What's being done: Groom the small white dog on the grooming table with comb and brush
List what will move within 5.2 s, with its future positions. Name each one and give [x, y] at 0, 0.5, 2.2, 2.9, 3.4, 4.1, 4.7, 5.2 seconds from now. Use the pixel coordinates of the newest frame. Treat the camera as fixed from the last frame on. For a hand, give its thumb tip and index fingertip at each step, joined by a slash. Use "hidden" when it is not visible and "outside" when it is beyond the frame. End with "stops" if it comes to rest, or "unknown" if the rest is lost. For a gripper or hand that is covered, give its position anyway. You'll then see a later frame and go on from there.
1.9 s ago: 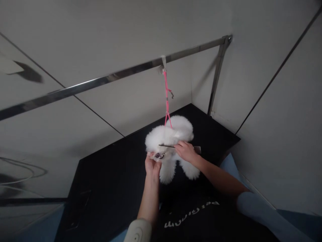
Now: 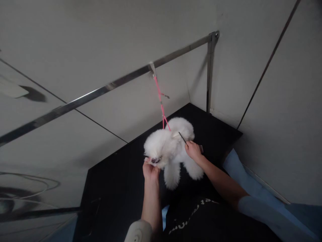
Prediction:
metal grooming comb: [183, 138] [165, 156] hidden hidden hidden hidden hidden hidden
slicker brush with orange handle: [201, 149] [201, 149] [175, 143] [176, 148] [182, 143] [182, 152] [180, 142] [178, 172]
small fluffy white dog: [170, 145] [169, 145] [174, 141] [178, 139] [178, 139] [178, 140] [177, 136] [177, 138]
left hand: [152, 156]/[151, 148] [152, 156]/[152, 148] [178, 117]/[174, 123] [186, 107]/[182, 113] unknown
right hand: [181, 148]/[180, 151] [174, 155]/[174, 157] [172, 148]/[173, 146] [174, 150]/[175, 155] [177, 149]/[178, 154] [178, 152]/[178, 157] [178, 158]/[181, 159] [178, 173]/[181, 173]

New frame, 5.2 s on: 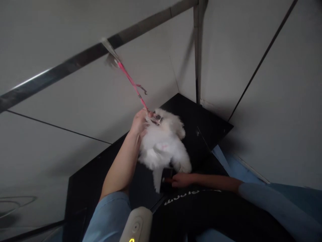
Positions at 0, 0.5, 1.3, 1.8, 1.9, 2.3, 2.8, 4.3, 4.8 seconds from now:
metal grooming comb: hidden hidden hidden hidden hidden hidden hidden [197, 125] [179, 112]
slicker brush with orange handle: [167, 180] [163, 143] [161, 155] [159, 164] [155, 162] [173, 129] [182, 118] [187, 130] [187, 130]
small fluffy white dog: [163, 143] [159, 141] [161, 149] [158, 148] [158, 148] [155, 147] [160, 145] [161, 144] [161, 140]
left hand: [150, 105]/[149, 115] [150, 107]/[147, 116] [151, 111]/[149, 121] [139, 119]/[139, 128] [138, 120]/[138, 129] [157, 119]/[156, 126] [174, 125]/[172, 125] [171, 120]/[170, 119] [172, 116]/[171, 115]
right hand: [168, 176]/[171, 176] [159, 163]/[162, 166] unknown

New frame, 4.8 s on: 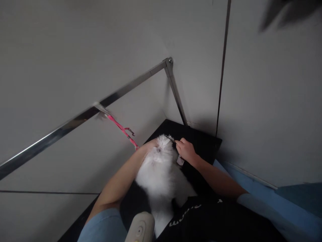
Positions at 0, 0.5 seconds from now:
metal grooming comb: [172, 140] [178, 135]

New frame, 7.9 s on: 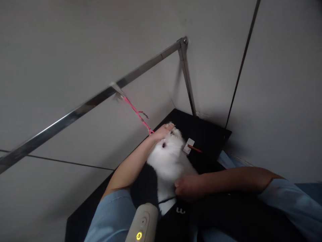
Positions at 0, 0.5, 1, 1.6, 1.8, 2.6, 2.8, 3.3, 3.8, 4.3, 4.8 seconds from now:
metal grooming comb: [168, 199] [168, 162] [167, 169] [170, 190] [171, 161] [171, 159] [172, 161] [175, 165] [172, 176] [169, 187] [172, 151]
left hand: [176, 124]/[173, 132] [179, 127]/[170, 135] [175, 131]/[165, 139] [177, 134]/[166, 142] [179, 136]/[167, 143] [175, 134]/[164, 142] [175, 133]/[165, 141] [175, 135]/[167, 143] [174, 130]/[165, 139] [179, 133]/[167, 139] [181, 131]/[169, 138]
right hand: [178, 183]/[180, 183] [180, 173]/[181, 174] [178, 172]/[179, 172] [181, 177]/[181, 176] [180, 167]/[180, 167] [182, 163]/[182, 164] [185, 194]/[186, 195] [184, 184]/[184, 184] [181, 176]/[181, 176] [181, 182]/[181, 181] [181, 175]/[180, 174]

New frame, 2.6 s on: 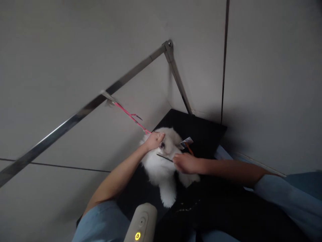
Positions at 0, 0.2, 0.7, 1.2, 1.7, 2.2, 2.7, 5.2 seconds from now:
metal grooming comb: [167, 158] [168, 160] [170, 164] [168, 174] [165, 185] [168, 151] [162, 184] [176, 171]
right hand: [177, 161]/[177, 162] [181, 190]/[181, 191] [179, 181]/[180, 181] [176, 173]/[177, 173] [177, 179]/[177, 178] [177, 172]/[176, 172] [173, 177]/[173, 176] [165, 158]/[167, 162]

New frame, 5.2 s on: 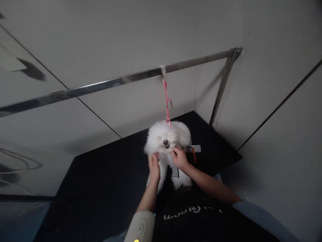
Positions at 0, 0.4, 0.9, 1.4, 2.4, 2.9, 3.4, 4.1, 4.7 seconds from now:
metal grooming comb: [176, 168] [179, 164] [173, 131] [172, 139] [171, 149] [172, 148] [174, 148] [178, 146] [189, 143]
right hand: [171, 151]/[171, 155] [176, 148]/[174, 151] [182, 138]/[177, 131] [183, 141]/[180, 142] [183, 146]/[183, 150] [185, 148]/[185, 152] [187, 148]/[187, 151] [185, 154]/[182, 156] [190, 153]/[185, 151]

